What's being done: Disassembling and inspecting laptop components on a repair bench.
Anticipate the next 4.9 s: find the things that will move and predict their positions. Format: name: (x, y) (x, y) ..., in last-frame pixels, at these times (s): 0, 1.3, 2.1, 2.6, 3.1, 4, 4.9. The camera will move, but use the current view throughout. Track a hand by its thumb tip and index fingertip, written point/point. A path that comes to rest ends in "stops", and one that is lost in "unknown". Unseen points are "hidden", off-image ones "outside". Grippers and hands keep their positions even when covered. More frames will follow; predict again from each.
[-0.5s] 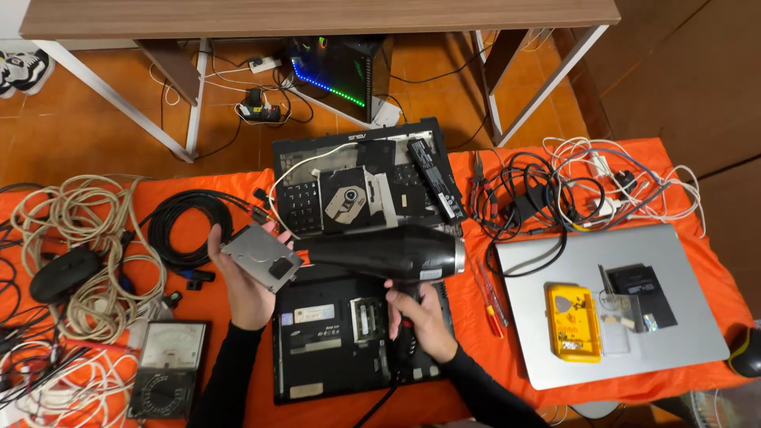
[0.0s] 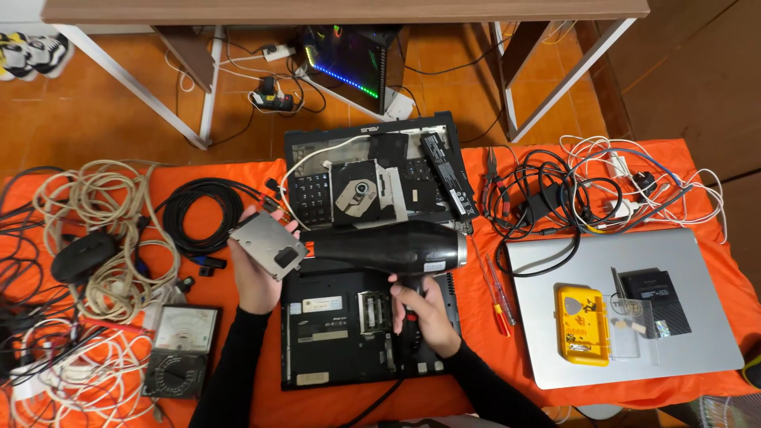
black hair dryer: (395, 248) (405, 282) (407, 289) (402, 304) (409, 305) (418, 300) (415, 282)
silver hard drive in metal caddy: (269, 245) (295, 262) (295, 259) (294, 253) (301, 254) (294, 252) (295, 250)
left hand: (226, 241)/(253, 210) (264, 237)/(306, 222) (270, 246)/(283, 215) (266, 241)/(278, 207) (274, 242)/(283, 211) (283, 251)/(274, 213) (312, 253)/(281, 219)
right hand: (397, 289)/(389, 282) (391, 322)/(387, 312) (394, 331)/(397, 327) (384, 344)/(386, 338) (393, 345)/(396, 336) (402, 340)/(405, 337) (400, 323)/(400, 322)

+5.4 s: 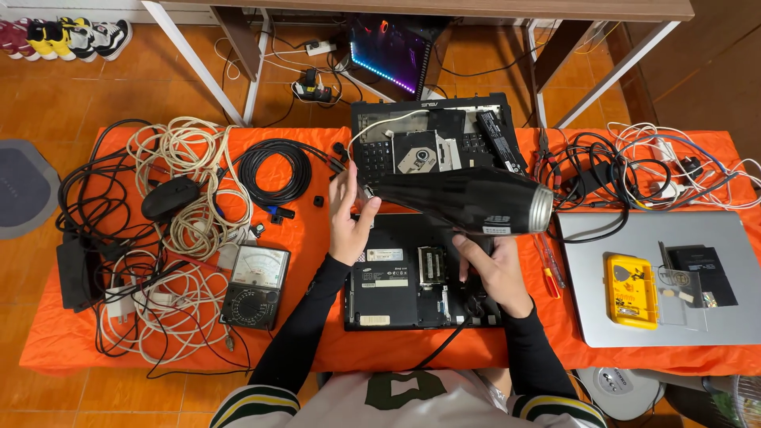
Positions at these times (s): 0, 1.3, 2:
black hair dryer: (473, 202) (441, 162) (308, 131)
silver hard drive in metal caddy: (363, 196) (262, 245) (247, 240)
left hand: (376, 197)/(351, 162) (210, 248)/(234, 201) (189, 246)/(207, 197)
right hand: (459, 240)/(454, 235) (434, 202)/(427, 200) (311, 149)/(311, 160)

